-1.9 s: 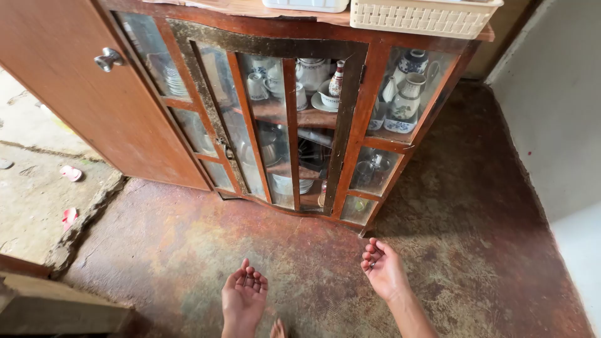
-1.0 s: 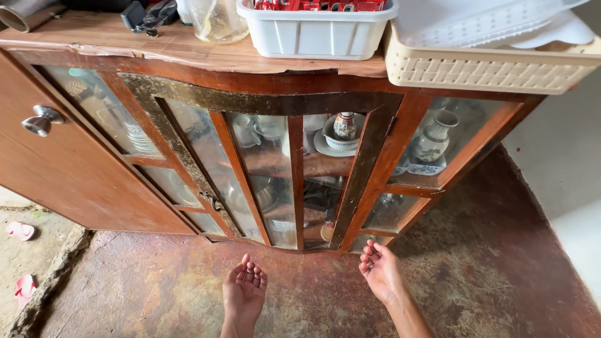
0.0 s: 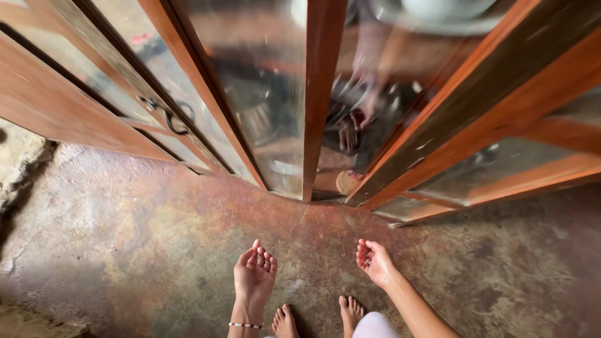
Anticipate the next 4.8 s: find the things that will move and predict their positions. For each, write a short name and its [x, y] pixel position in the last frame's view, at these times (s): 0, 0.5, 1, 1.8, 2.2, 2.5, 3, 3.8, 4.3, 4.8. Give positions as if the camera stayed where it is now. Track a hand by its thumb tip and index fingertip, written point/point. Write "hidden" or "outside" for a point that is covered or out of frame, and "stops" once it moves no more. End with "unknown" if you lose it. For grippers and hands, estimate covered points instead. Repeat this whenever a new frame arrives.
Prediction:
left hand: [252, 250]/[257, 242] [263, 248]/[268, 245] [265, 226]/[270, 224] [265, 217]/[270, 216] [262, 221]/[267, 219] [262, 223]/[267, 221] [261, 226]/[265, 225] [262, 227]/[267, 226] [256, 233]/[261, 231] [260, 229]/[265, 226]
right hand: [368, 243]/[362, 242] [342, 234]/[339, 235] [341, 213]/[339, 212] [339, 197]/[340, 195] [336, 197]/[339, 194] [335, 207]/[339, 205] [335, 201]/[341, 199] [345, 201]/[348, 202] [335, 203]/[337, 202] [316, 205]/[316, 201]

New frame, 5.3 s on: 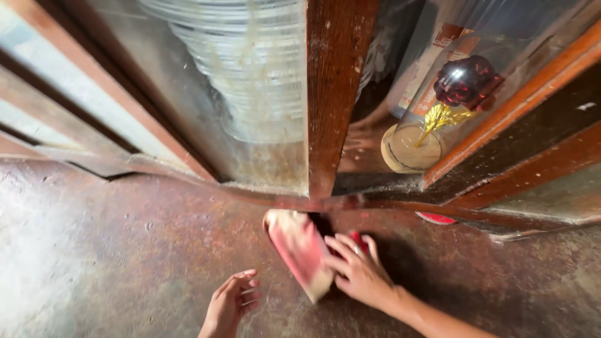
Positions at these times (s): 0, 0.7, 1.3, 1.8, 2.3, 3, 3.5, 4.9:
pink-stained beige cloth: [299, 252] [304, 282] [270, 245] [261, 283] [287, 291] [298, 290] [293, 274] [292, 275]
red plastic packet: [356, 240] [362, 292] [361, 287] [357, 292] [363, 312] stops
left hand: [241, 279]/[253, 273] [304, 310]/[310, 294] [249, 253]/[254, 253] [227, 277]/[255, 262] [252, 274]/[274, 277] [291, 291]/[285, 294] [249, 302]/[255, 304] [279, 336]/[268, 300]
right hand: [338, 276]/[326, 260] [356, 290]/[364, 250] [361, 289]/[364, 247] [344, 272]/[345, 255] [314, 300]/[312, 296] [327, 282]/[327, 280] [346, 268]/[345, 264] [340, 290]/[330, 283]

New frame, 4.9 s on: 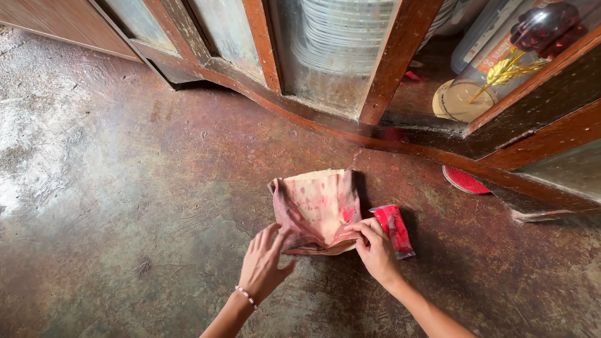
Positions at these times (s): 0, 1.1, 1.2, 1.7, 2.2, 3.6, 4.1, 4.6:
pink-stained beige cloth: [316, 212] [314, 222] [315, 222] [295, 211] [309, 186] [312, 243] stops
left hand: [294, 260]/[290, 226] [270, 200]/[267, 189] [273, 201]/[269, 194] [242, 200]/[249, 201] [264, 237]/[265, 230] [303, 267]/[302, 236] stops
right hand: [358, 236]/[350, 227] [287, 288]/[285, 272] [285, 288]/[283, 264] [331, 238]/[319, 223] [354, 236]/[346, 228] [326, 198]/[310, 189] [341, 203]/[324, 187] [320, 211]/[327, 184]

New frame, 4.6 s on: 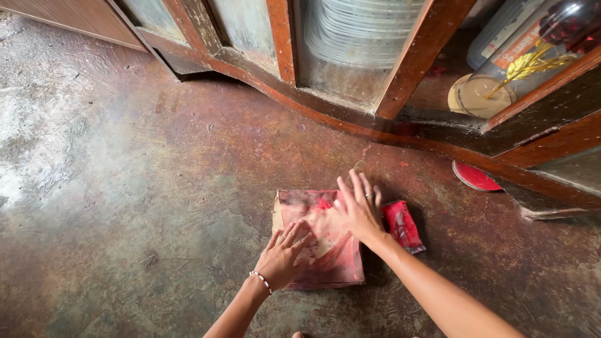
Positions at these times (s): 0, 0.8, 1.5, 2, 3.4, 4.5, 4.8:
pink-stained beige cloth: [318, 238] [320, 237] [319, 237] [319, 219] [324, 214] [304, 212] [327, 198]
left hand: [309, 264]/[311, 234] [308, 264]/[306, 235] [283, 284]/[291, 273] [279, 210]/[281, 210] [315, 229]/[303, 195] [337, 254]/[337, 208] [329, 210]/[332, 185]
right hand: [327, 209]/[335, 181] [354, 190]/[356, 179] [371, 270]/[349, 252] [360, 220]/[349, 212] [338, 220]/[345, 193] [343, 213]/[349, 202] [357, 195]/[354, 176]

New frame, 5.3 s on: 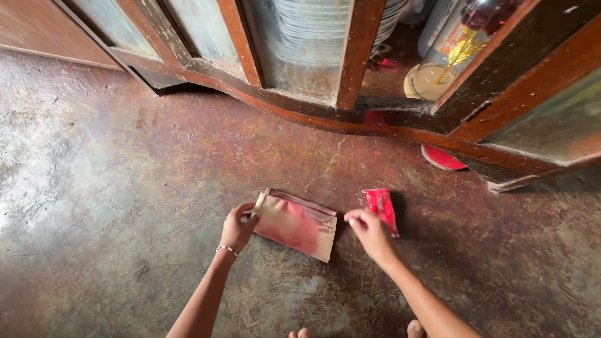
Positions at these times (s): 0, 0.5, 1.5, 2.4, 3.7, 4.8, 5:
pink-stained beige cloth: [295, 224] [294, 228] [292, 228] [292, 231] [312, 218] [344, 234] [335, 231]
left hand: [258, 215]/[253, 203] [259, 212]/[251, 208] [257, 206]/[256, 206] [261, 198]/[262, 209] [267, 187]/[272, 186] [309, 199]/[315, 190] [297, 199]/[300, 197]
right hand: [351, 220]/[349, 219] [335, 249]/[342, 236] [314, 251]/[303, 233] [288, 242]/[275, 218] [307, 168]/[285, 176] [314, 236]/[300, 238] [331, 239]/[317, 240]

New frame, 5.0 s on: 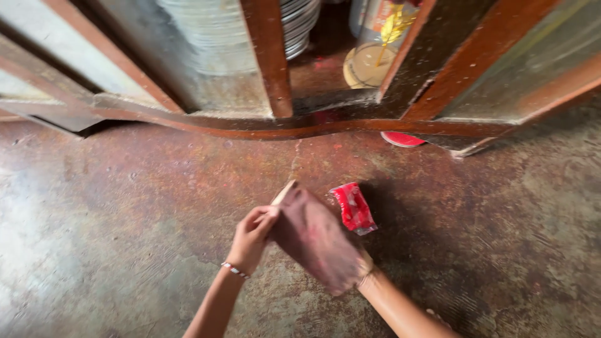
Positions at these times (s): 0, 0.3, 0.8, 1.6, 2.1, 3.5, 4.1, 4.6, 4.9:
pink-stained beige cloth: [317, 238] [264, 222] [300, 215] [427, 193] [513, 180] [561, 67] [547, 124] [558, 130] [550, 147]
red plastic packet: [354, 207] [354, 207] [360, 214] [474, 197] [576, 145] outside outside [567, 104] [534, 130]
left hand: [271, 215]/[274, 211] [228, 208]/[232, 205] [279, 206]/[279, 203] [429, 171]/[422, 150] [525, 143]/[535, 126] [591, 43]/[586, 37] [592, 73]/[577, 91] [589, 94]/[561, 88] [537, 117]/[525, 113]
right hand: [315, 248]/[302, 252] [359, 239]/[347, 232] [359, 207]/[371, 199] [464, 183]/[439, 168] [572, 138]/[535, 130] outside/[600, 114] outside outside/[598, 99] outside

